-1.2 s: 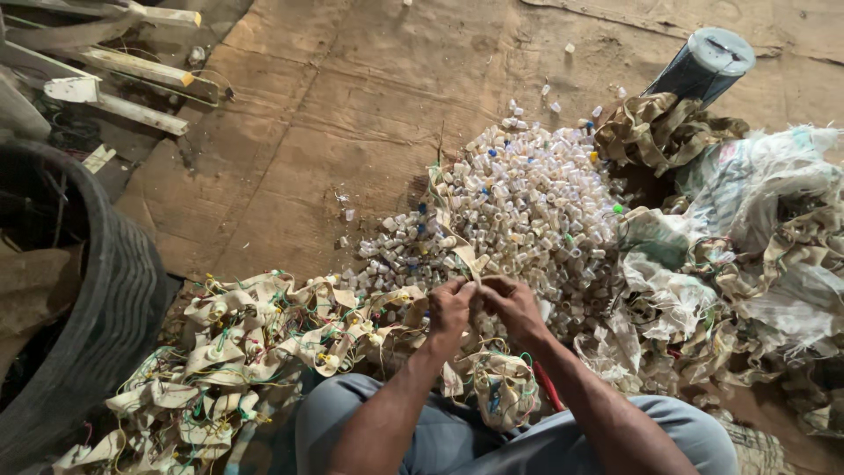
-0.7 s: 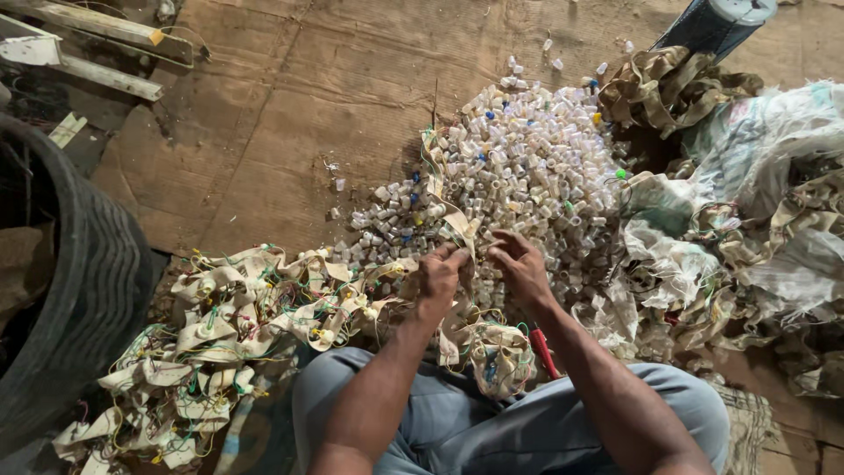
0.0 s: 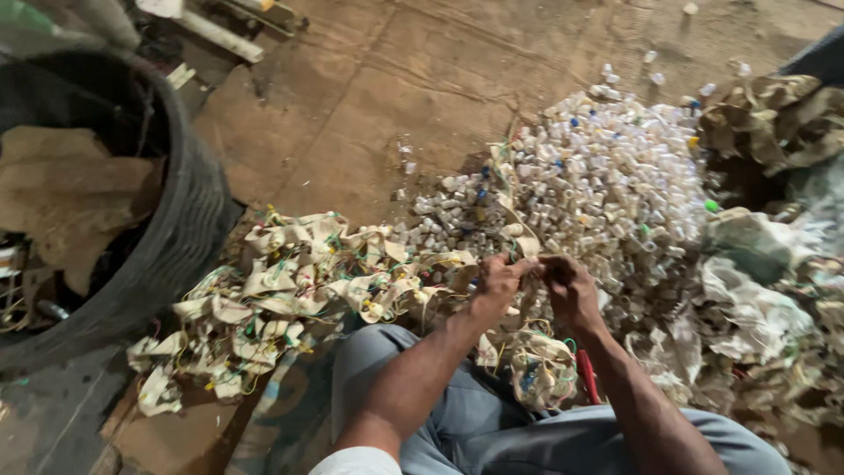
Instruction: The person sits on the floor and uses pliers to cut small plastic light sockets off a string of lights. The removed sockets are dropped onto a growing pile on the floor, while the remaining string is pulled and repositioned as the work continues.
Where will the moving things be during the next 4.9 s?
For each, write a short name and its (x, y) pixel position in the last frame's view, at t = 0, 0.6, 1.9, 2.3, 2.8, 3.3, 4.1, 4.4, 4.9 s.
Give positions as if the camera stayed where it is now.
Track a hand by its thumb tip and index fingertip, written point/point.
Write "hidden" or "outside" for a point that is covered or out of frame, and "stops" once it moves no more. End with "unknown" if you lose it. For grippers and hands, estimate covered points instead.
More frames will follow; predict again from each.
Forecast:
beige fabric light string with wires: (525, 251) (528, 248) (541, 256) (534, 254) (533, 252) (559, 251) (542, 250) stops
small white plastic socket: hidden hidden (557, 266) (555, 264) (585, 250) hidden hidden hidden hidden
small white plastic socket: hidden hidden hidden hidden hidden (574, 258) (558, 264) (559, 263) hidden
left hand: (532, 259)/(533, 261) (534, 257)/(534, 256) (549, 264)/(549, 269) (537, 260)/(537, 264) (538, 255)/(538, 258) (569, 296)/(564, 296) (544, 254)/(545, 256) (545, 255)/(542, 253) (546, 263)/(549, 263)
right hand: (541, 267)/(540, 262) (548, 271)/(549, 263) (567, 265)/(557, 264) (561, 265)/(562, 258) (584, 260)/(590, 245) (565, 265)/(575, 251) (567, 266)/(568, 258) (562, 268)/(558, 261) (587, 257)/(589, 245)

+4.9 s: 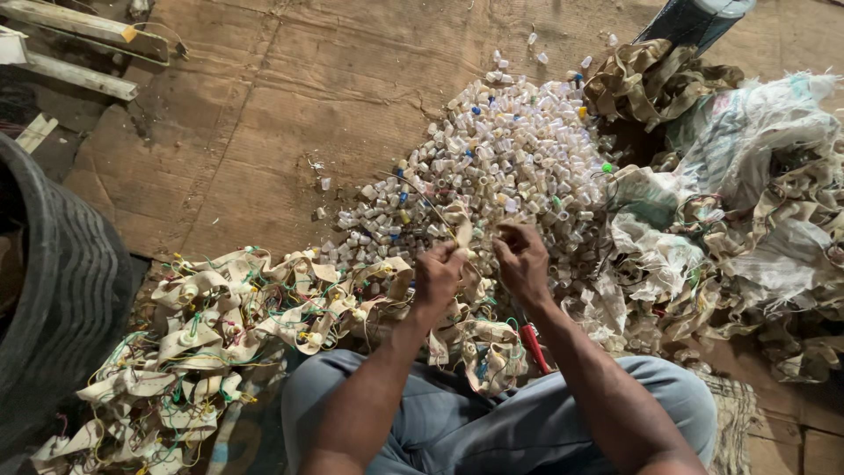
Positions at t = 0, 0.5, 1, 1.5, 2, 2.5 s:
beige fabric light string with wires: (462, 240) (494, 225) (458, 236) (478, 234) (473, 238) (471, 233)
left hand: (462, 253)/(465, 252) (445, 250)/(447, 253) (462, 244)/(468, 247) (465, 255)/(465, 250) (466, 251)/(467, 251) (461, 249)/(460, 258)
right hand: (497, 239)/(497, 227) (502, 231)/(491, 231) (469, 259)/(464, 259) (476, 248)/(475, 246) (477, 246)/(474, 246) (486, 245)/(486, 233)

